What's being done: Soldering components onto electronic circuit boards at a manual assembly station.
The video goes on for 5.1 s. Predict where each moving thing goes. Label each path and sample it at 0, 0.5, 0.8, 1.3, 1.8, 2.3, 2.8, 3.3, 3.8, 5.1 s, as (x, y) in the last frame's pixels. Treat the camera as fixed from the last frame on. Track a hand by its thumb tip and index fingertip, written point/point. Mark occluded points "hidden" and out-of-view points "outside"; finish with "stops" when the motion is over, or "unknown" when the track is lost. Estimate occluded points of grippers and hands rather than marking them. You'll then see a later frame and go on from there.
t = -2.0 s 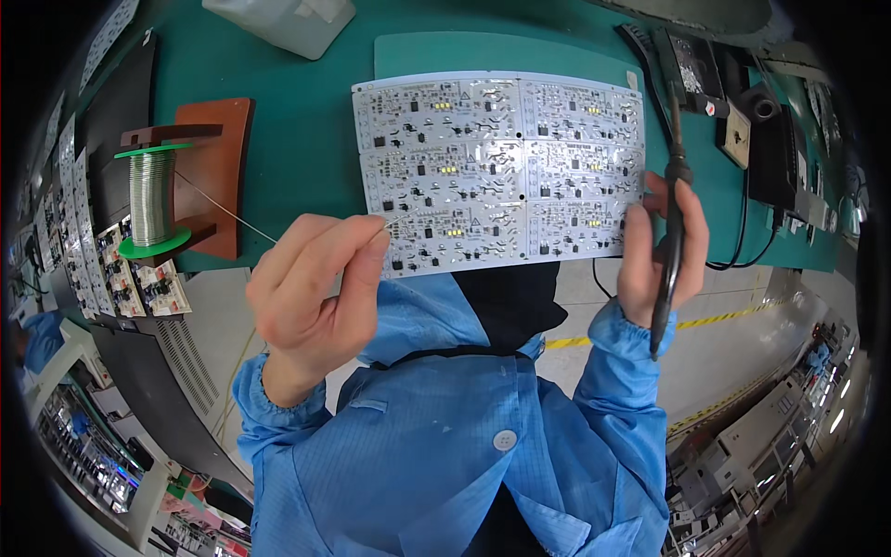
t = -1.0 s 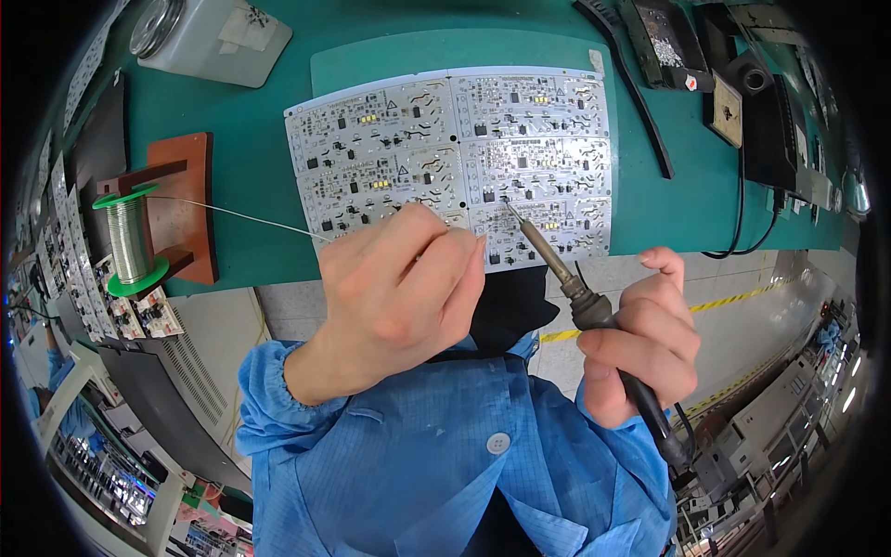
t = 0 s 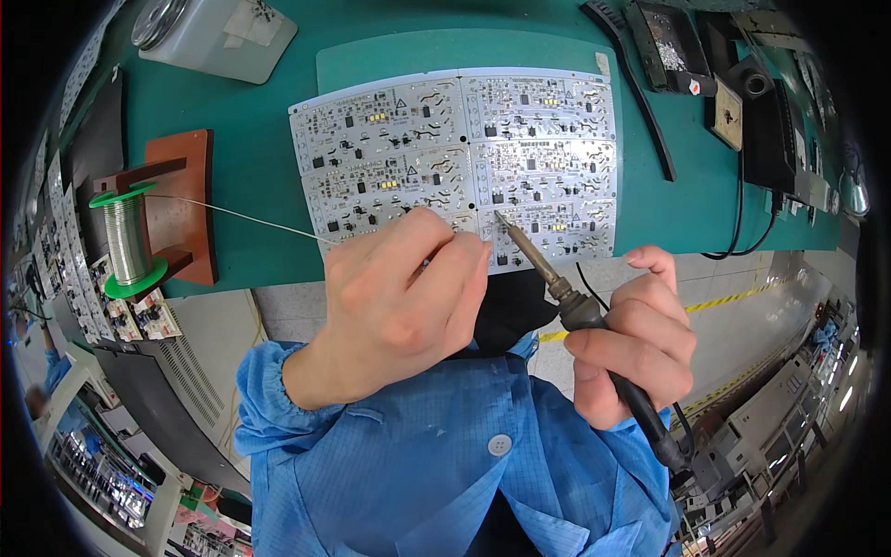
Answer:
soldering iron: (585, 320) (590, 318) (588, 314) (596, 309) (593, 306) (606, 304) (693, 172) (598, 261) (593, 257) (600, 254)
strand of solder wire: (278, 227) (278, 231) (277, 233) (275, 227) (275, 227) (278, 230) (253, 203) (254, 176) stops
left hand: (467, 254)/(469, 250) (446, 253)/(461, 250) (451, 260)/(463, 249) (449, 243)/(463, 236) (452, 246)/(467, 232) (450, 252)/(471, 241) (449, 230)/(471, 211) (440, 197)/(445, 192) (446, 199)/(463, 183) (446, 185)/(463, 166)
right hand: (574, 367)/(572, 339) (589, 355)/(590, 330) (589, 349)/(589, 325) (594, 347)/(593, 321) (592, 343)/(594, 314) (608, 342)/(608, 316) (674, 157)/(687, 126) (593, 297)/(595, 272) (590, 293)/(592, 269) (584, 296)/(587, 265)

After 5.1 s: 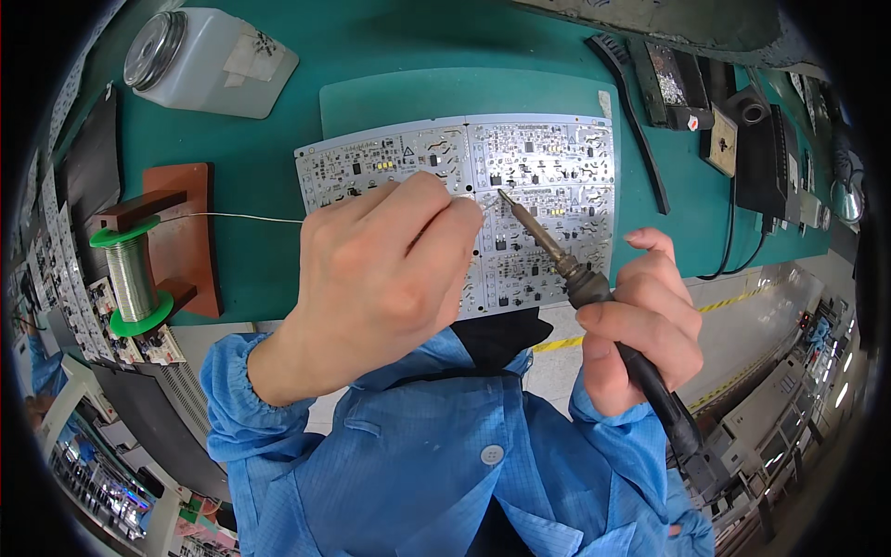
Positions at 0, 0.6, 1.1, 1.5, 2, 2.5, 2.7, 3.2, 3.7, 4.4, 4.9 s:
soldering iron: (594, 298) (717, 222) (684, 197) (690, 216) (660, 346) (637, 363) (634, 359) (630, 357) (673, 339) (662, 236) (699, 279)
white circuit board panel: (466, 217) (466, 217) (466, 217) (466, 217) (466, 217) (466, 217) (466, 217) (466, 217) (466, 217) (466, 217) (492, 321)
strand of solder wire: (265, 217) (240, 219) (208, 234) (200, 221) (297, 285) (306, 272) (307, 271) (310, 271) (189, 281) (287, 309) (287, 309)
left hand: (449, 227)/(467, 213) (431, 215)/(450, 202) (364, 188)/(390, 159) (238, 221)/(250, 185) (500, 334)/(517, 331) (518, 316)/(535, 305) (515, 314)/(536, 299) (514, 318)/(542, 290) (299, 251)/(325, 208) (343, 236)/(314, 222) (319, 337)/(252, 327)
right hand: (578, 336)/(582, 308) (704, 239)/(728, 203) (664, 191)/(684, 160) (674, 218)/(684, 176) (659, 381)/(661, 347) (635, 388)/(637, 373) (632, 383)/(633, 371) (623, 382)/(628, 372) (676, 377)/(674, 340) (600, 234)/(671, 198) (670, 339)/(710, 243)

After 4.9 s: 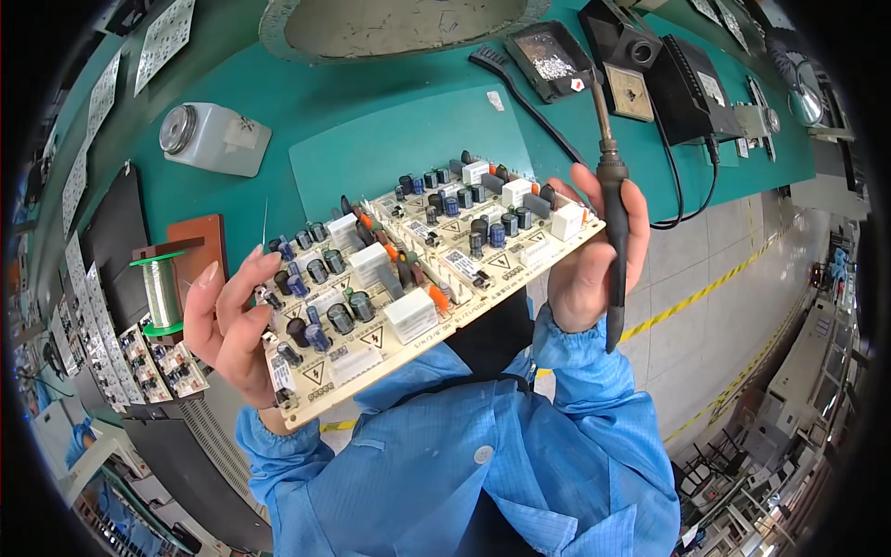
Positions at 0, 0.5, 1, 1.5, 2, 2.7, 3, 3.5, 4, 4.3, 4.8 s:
soldering iron: (613, 202) (617, 185) (638, 193) (572, 191) (575, 197) (579, 203) (577, 193) (578, 189) (645, 247) (588, 180) (584, 171)
white circuit board panel: (425, 278) (456, 282) (127, 301) (208, 17) (240, 4) (240, 4) (240, 4) (240, 4) (240, 4) (240, 4) hidden
white circuit board panel: (103, 95) (103, 95) (103, 95) (103, 95) (103, 95) (99, 100) (99, 109) hidden (422, 277) (427, 207) (439, 194)
left hand: (301, 314)/(251, 301) (381, 330)/(340, 307) (82, 418)/(59, 416) (172, 16)/(170, 38) (112, 121)/(115, 130) (81, 126)/(84, 124) (73, 137)/(73, 142) unknown
right hand: (595, 258)/(623, 172) (616, 228)/(623, 174) (638, 278)/(643, 185) (551, 236)/(580, 179) (554, 253)/(582, 196) (553, 246)/(584, 197) (553, 240)/(579, 190) (551, 231)/(583, 180) (612, 309)/(657, 232) (551, 202)/(583, 152) (554, 195)/(582, 148)

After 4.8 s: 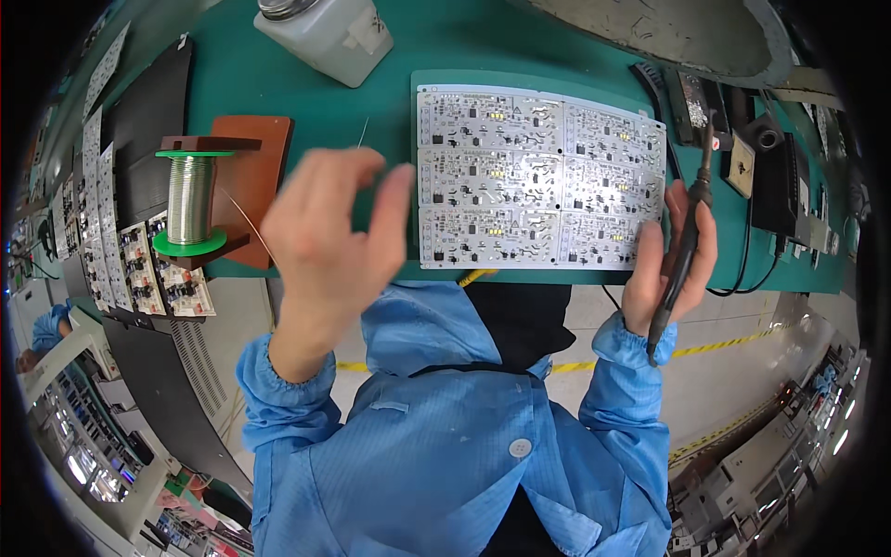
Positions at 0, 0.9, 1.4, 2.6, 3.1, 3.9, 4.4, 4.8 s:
soldering iron: (692, 223) (551, 309) (531, 309) (538, 238) (534, 237) (745, 217) (699, 219) (688, 217)
white circuit board panel: (546, 181) (536, 171) (536, 171) (536, 171) (536, 171) (536, 171) (538, 181) (525, 182)
strand of solder wire: (260, 237) (287, 269) (288, 265) (278, 229) (278, 226) (268, 222) (282, 222) (263, 210)
left hand: (393, 177)/(372, 157) (415, 258)/(406, 255) (423, 254)/(414, 254) (412, 193)/(410, 194) (412, 201)/(411, 192) (388, 183)/(387, 180) (402, 194)/(400, 188) (369, 180)/(371, 176)
right hand: (656, 231)/(700, 202) (542, 357)/(537, 331) (518, 358)/(517, 330) (533, 285)/(526, 252) (531, 291)/(522, 258) (740, 245)/(753, 208) (657, 238)/(700, 209) (644, 244)/(689, 214)

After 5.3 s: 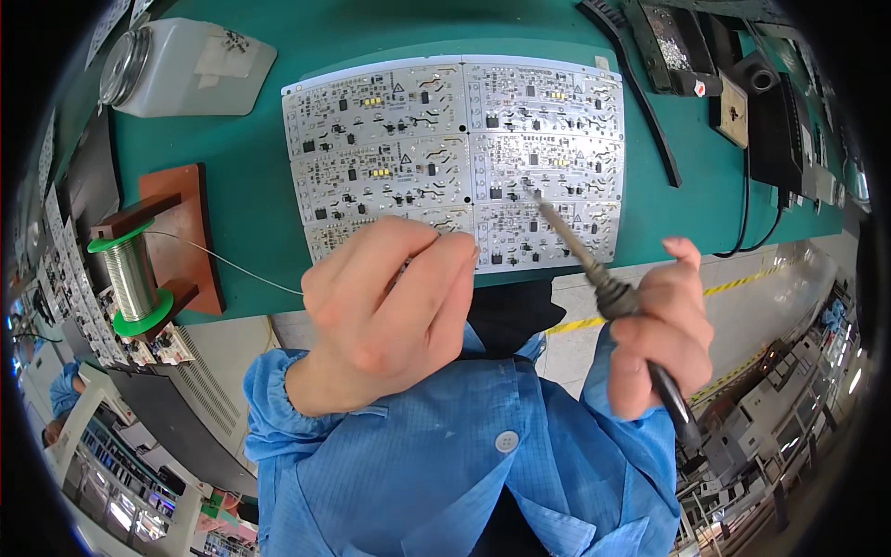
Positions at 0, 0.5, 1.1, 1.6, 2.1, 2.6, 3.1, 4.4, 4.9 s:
soldering iron: (621, 304) (596, 312) (623, 265) (605, 249) (647, 239) (712, 180) (703, 162) (737, 255) (711, 272)
white circuit board panel: (462, 164) (462, 164) (462, 164) (462, 164) (462, 164) (462, 164) (462, 164) (494, 300) (498, 343)
strand of solder wire: (262, 281) (269, 283) (236, 245) (248, 231) (231, 225) (232, 204) (167, 229) (187, 288) (187, 288)
left hand: (449, 260)/(459, 247) (454, 250)/(463, 233) (432, 202)/(452, 183) (449, 181)/(466, 162) (424, 170)/(449, 156) (437, 140)/(462, 121) (285, 169)/(316, 118) (268, 326)/(188, 275) (312, 313)/(257, 263)
right hand: (608, 349)/(611, 319) (588, 363)/(585, 332) (613, 316)/(614, 282) (593, 300)/(594, 268) (634, 293)/(640, 256) (692, 159)/(710, 132) (684, 154)/(700, 124) (610, 281)/(733, 264) (621, 274)/(693, 282)

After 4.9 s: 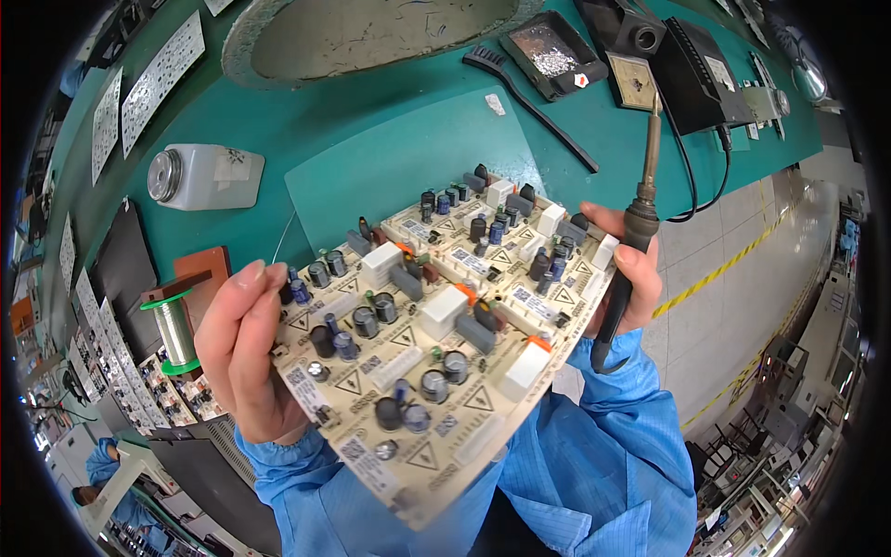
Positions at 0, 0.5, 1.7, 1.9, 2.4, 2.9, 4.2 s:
soldering iron: (639, 230) (650, 214) (638, 212) (635, 210) (629, 208) stops
white circuit board panel: (439, 327) (474, 308) (433, 269) (425, 263) (415, 258) (411, 259) (404, 266)
left hand: (307, 320)/(268, 282) (372, 298)/(319, 273) (314, 269)/(271, 237) (311, 264)/(266, 235) (318, 264)/(260, 230) (322, 266)/(258, 230) (324, 272)/(259, 237)
right hand: (563, 263)/(618, 244) (580, 240)/(628, 226) (573, 240)/(607, 227) (567, 239)/(604, 226) (556, 239)/(595, 228) (547, 241)/(590, 229) (541, 245)/(584, 234)

